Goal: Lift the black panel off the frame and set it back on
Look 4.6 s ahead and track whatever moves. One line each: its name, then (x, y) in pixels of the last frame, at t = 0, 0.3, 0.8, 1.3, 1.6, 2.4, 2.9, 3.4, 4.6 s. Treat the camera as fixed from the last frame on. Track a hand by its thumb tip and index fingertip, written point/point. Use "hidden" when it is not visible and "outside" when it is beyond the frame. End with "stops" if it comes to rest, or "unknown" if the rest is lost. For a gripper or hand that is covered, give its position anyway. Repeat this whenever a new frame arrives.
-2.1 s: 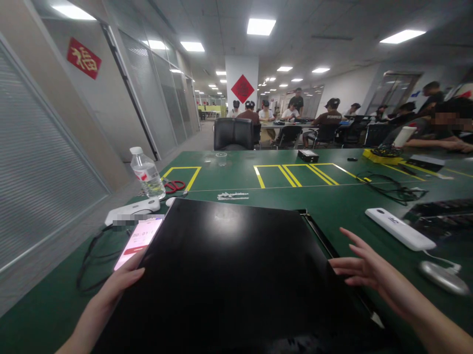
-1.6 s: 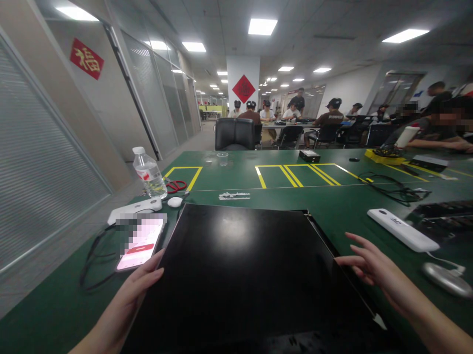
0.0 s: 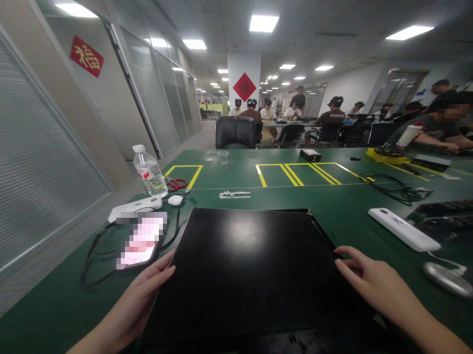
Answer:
left hand: (180, 265)/(184, 246) (180, 264)/(179, 244) (175, 262)/(176, 244) (181, 272)/(182, 256) (180, 273)/(183, 260) (176, 274)/(182, 263) (177, 273)/(183, 261) (177, 281)/(184, 262) (166, 277)/(162, 293)

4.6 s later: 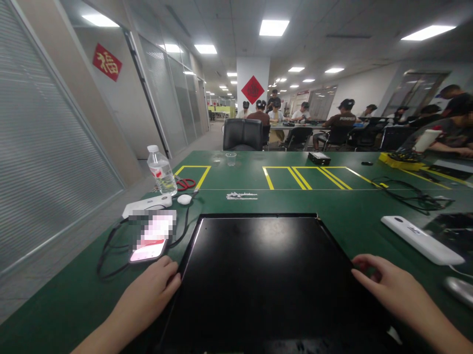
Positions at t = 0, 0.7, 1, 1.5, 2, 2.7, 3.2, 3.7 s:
black flat panel: (263, 276) (262, 272) (261, 271) stops
left hand: (180, 272)/(176, 287) (183, 259)/(168, 276) (188, 259)/(168, 276) (191, 267)/(179, 260) (193, 268)/(186, 247) (186, 257)/(190, 249) (190, 259)/(192, 250) unknown
right hand: (352, 270)/(352, 266) (349, 268)/(347, 265) (348, 267)/(345, 265) (346, 268)/(342, 265) (347, 268)/(341, 265) (360, 274)/(343, 262) stops

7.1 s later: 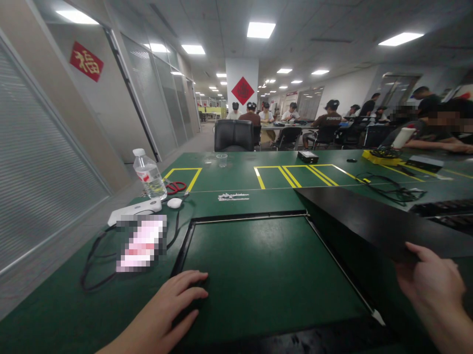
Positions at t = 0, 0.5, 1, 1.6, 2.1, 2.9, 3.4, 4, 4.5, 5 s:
black flat panel: hidden (381, 222) (309, 231) (264, 266) (258, 256) (257, 256) (246, 267) (247, 282) (256, 288) (258, 288)
left hand: (194, 308)/(209, 300) (191, 302)/(205, 291) (167, 255)/(184, 248) (162, 315)/(176, 266) (157, 322)/(168, 273) (157, 318)/(175, 254) (153, 296)/(162, 266) (150, 319)/(157, 282) (166, 328)/(170, 290) (170, 329)/(174, 286)

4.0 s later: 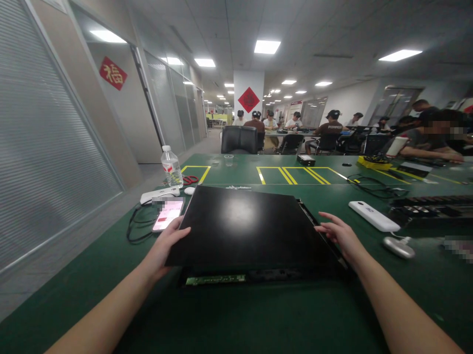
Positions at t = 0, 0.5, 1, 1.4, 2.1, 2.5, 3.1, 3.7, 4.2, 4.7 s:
black flat panel: (248, 225) (253, 231) (255, 233) stops
left hand: (193, 229)/(193, 218) (201, 238)/(200, 226) (203, 237)/(202, 224) (205, 238)/(203, 228) (207, 235)/(206, 229) (207, 235)/(206, 229) (208, 238)/(207, 232) stops
right hand: (321, 224)/(318, 214) (325, 227)/(323, 222) (324, 227)/(322, 223) (326, 225)/(323, 223) (323, 226)/(321, 225) (320, 227)/(318, 228) (317, 231)/(316, 232) (319, 233)/(317, 232) stops

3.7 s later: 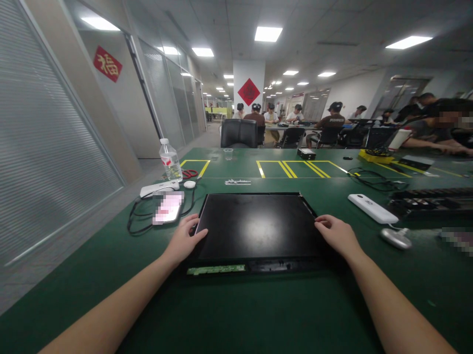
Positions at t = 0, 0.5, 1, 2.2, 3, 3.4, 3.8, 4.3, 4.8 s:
left hand: (207, 229)/(205, 224) (207, 230)/(205, 224) (207, 232)/(205, 226) (207, 234)/(204, 226) (198, 234)/(193, 230) (196, 233)/(190, 241) (192, 234)/(189, 241) (193, 229)/(183, 237) (189, 219)/(174, 233)
right hand: (318, 224)/(315, 223) (318, 225)/(315, 224) (319, 225)/(316, 226) (320, 223)/(319, 226) (323, 222)/(320, 222) (324, 228)/(319, 222) stops

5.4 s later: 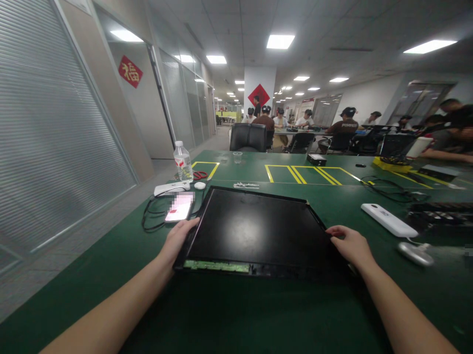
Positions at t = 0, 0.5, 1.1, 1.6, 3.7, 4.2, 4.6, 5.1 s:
black flat panel: (259, 226) (259, 227) (258, 226) (258, 227) (268, 221) (316, 208) (336, 209) (364, 211)
left hand: (200, 219)/(193, 226) (201, 221)/(196, 220) (206, 224)/(204, 216) (206, 224)/(208, 215) (198, 218)/(203, 209) (213, 229)/(214, 227) (215, 232)/(215, 230) (214, 232)/(215, 231)
right hand: (334, 239)/(327, 234) (334, 239)/(326, 233) (334, 240)/(325, 233) (333, 239)/(325, 234) (342, 223)/(337, 228) (359, 224)/(362, 223) unknown

